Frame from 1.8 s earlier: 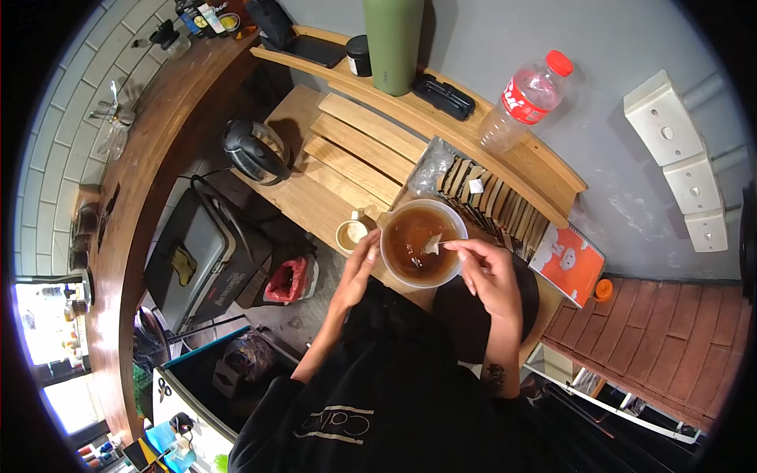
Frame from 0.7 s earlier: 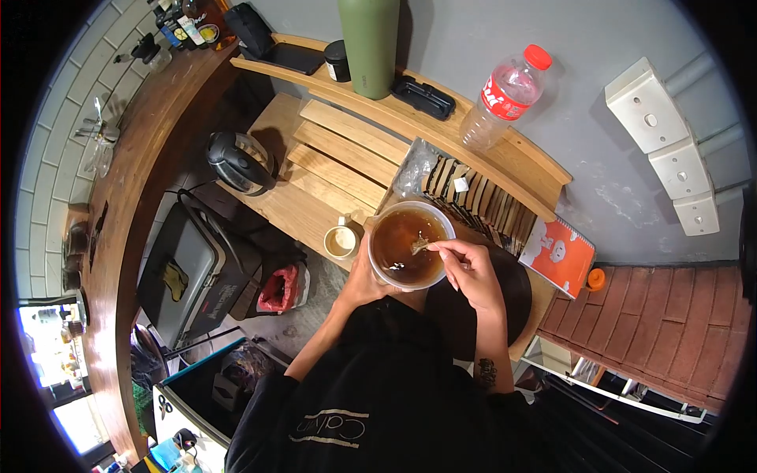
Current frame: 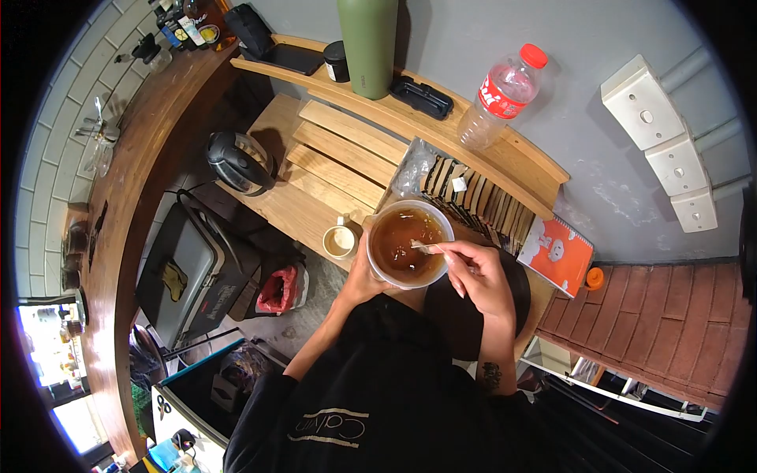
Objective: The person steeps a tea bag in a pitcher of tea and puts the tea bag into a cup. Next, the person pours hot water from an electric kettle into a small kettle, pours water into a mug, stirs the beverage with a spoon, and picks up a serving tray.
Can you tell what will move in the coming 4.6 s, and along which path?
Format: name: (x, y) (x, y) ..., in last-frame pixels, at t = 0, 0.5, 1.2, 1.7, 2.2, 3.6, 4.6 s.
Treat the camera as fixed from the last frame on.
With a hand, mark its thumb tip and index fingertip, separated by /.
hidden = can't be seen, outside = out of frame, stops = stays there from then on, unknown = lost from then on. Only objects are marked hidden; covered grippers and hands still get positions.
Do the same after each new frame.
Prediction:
right hand: (445, 254)/(431, 250) (438, 254)/(424, 251) (441, 259)/(426, 254) (438, 256)/(422, 253) (429, 259)/(416, 259) (433, 253)/(419, 252) (448, 244)/(434, 241)

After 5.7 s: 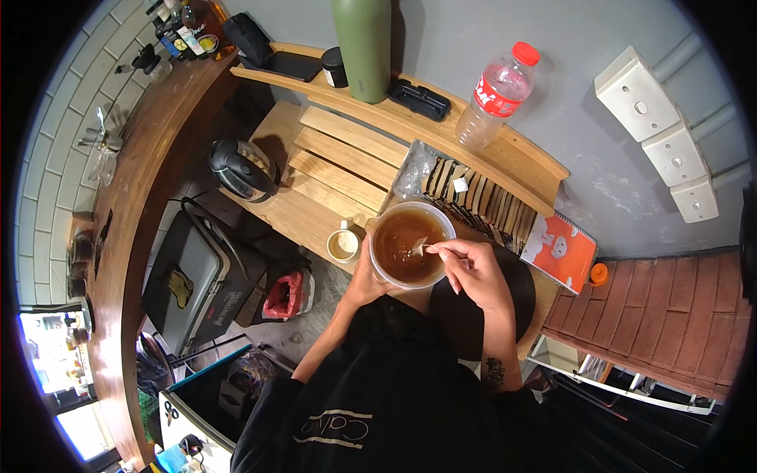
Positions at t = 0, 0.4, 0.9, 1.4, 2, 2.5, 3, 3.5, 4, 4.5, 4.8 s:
tea bag: (418, 247) (412, 249) (414, 253) (421, 252) (419, 254) (419, 248) (416, 253) (422, 257) (414, 258) (414, 263) (419, 257)

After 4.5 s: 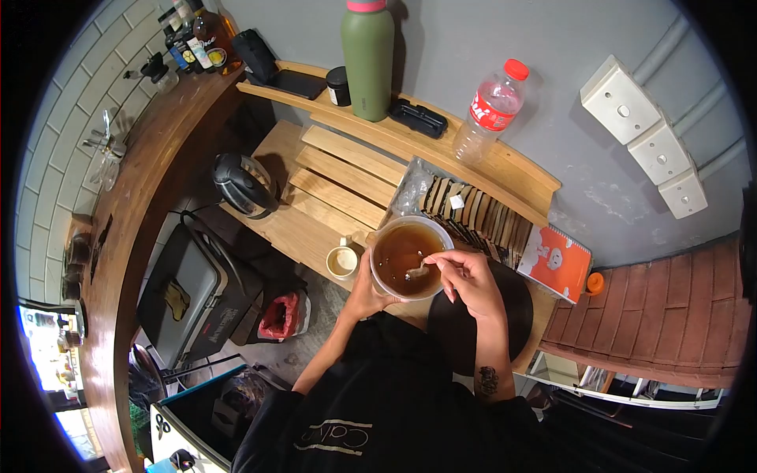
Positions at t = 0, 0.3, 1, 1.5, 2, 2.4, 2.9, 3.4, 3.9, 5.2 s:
tea bag: (415, 272) (420, 266) (425, 272) (418, 270) (406, 264) (423, 261) (408, 259) (404, 262) (409, 258) (382, 262)
right hand: (438, 260)/(426, 260) (444, 257)/(431, 257) (453, 262)/(438, 259) (447, 263)/(428, 256) (437, 263)/(417, 258) (443, 262)/(426, 253) (435, 266)/(419, 259) (445, 260)/(427, 251) (444, 258)/(427, 248) (420, 311)/(409, 311)

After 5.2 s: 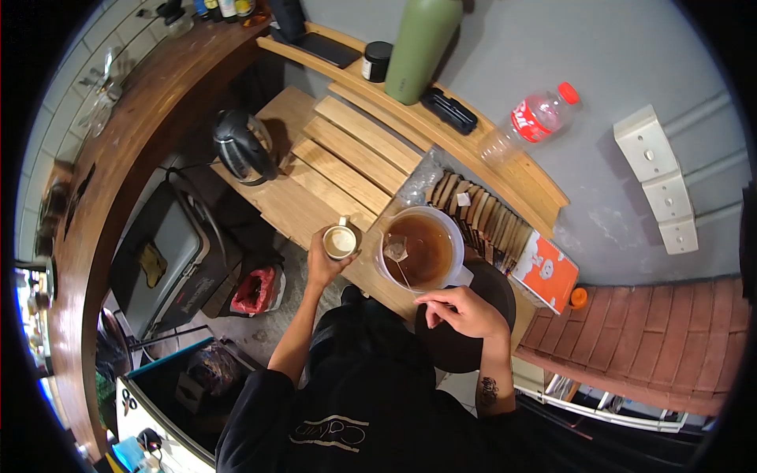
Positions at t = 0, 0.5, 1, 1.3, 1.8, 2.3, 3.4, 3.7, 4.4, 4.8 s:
tea bag: (395, 251) (425, 268) (435, 273) (451, 302) (400, 425) (207, 336) hidden hidden hidden hidden
small white cup: (339, 241) (339, 248) (342, 308) (377, 326) (387, 340) (207, 336) (103, 137) stops
left hand: (355, 256)/(331, 226) (351, 261)/(334, 232) (364, 321)/(335, 289) (403, 341)/(371, 305) (416, 356)/(374, 320) (239, 343)/(184, 313) (111, 141)/(99, 130) (112, 139)/(96, 128) (282, 264)/(280, 250) (410, 308)/(367, 250)
right hand: (429, 305)/(417, 303) (496, 235)/(483, 233) (467, 247)/(450, 240) (499, 259)/(473, 248) (415, 399)/(385, 385) (278, 330)/(269, 309) (162, 226)/(163, 231) (164, 229)/(163, 233) (375, 292)/(367, 291) (457, 294)/(462, 289)

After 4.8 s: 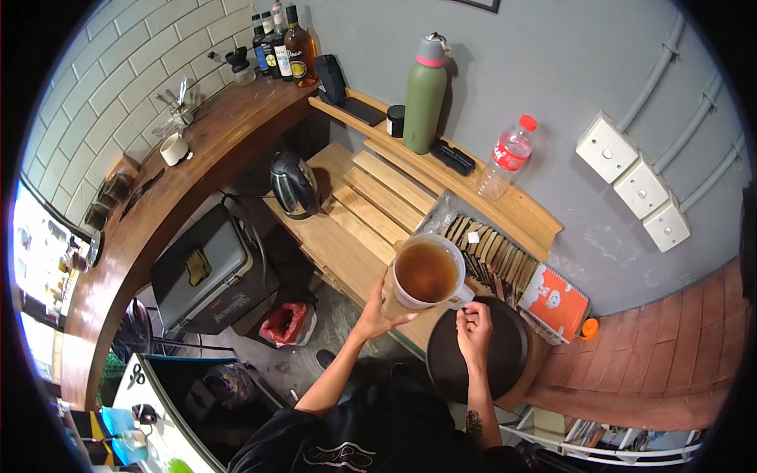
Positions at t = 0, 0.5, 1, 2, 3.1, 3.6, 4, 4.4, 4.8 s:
translucent plastic pitcher: (428, 272) (426, 271) (423, 272) (382, 337) hidden hidden hidden hidden hidden
left hand: (416, 317)/(384, 268) (421, 288)/(393, 246) (411, 267)/(391, 244) (245, 422)/(246, 410) outside outside outside outside outside
right hand: (460, 311)/(465, 306) (456, 298)/(459, 296) (450, 303)/(454, 301) (271, 419)/(272, 410) (171, 459)/(162, 452) (169, 455)/(168, 453) (171, 464)/(173, 462) stops

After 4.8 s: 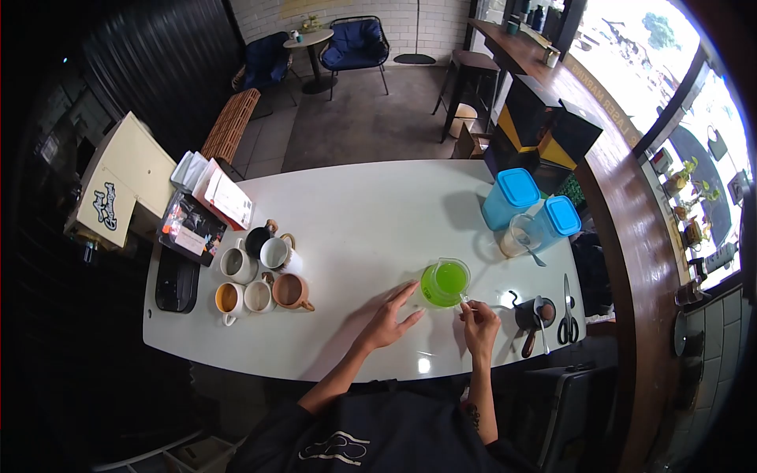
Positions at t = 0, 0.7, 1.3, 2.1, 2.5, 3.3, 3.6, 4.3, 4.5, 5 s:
glass mug of green drink: (445, 283) (457, 286) (462, 284) stops
clear plastic cup: (518, 236) (518, 236) (518, 236) (518, 236) (521, 237) (507, 238) (490, 233) (422, 223) (398, 241) (376, 271)
metal spoon: (531, 253) (531, 253) (531, 253) (531, 253) (528, 255) (520, 259) (507, 252) (449, 235) (425, 245) (408, 270)
right hand: (463, 304)/(466, 305) (471, 309)/(473, 311) (475, 308)/(477, 310) (535, 280)/(543, 273) (516, 259)/(539, 246) (503, 255)/(526, 242) (491, 248)/(510, 237) (436, 231)/(442, 231) (415, 248)/(422, 246) (401, 265)/(404, 271)

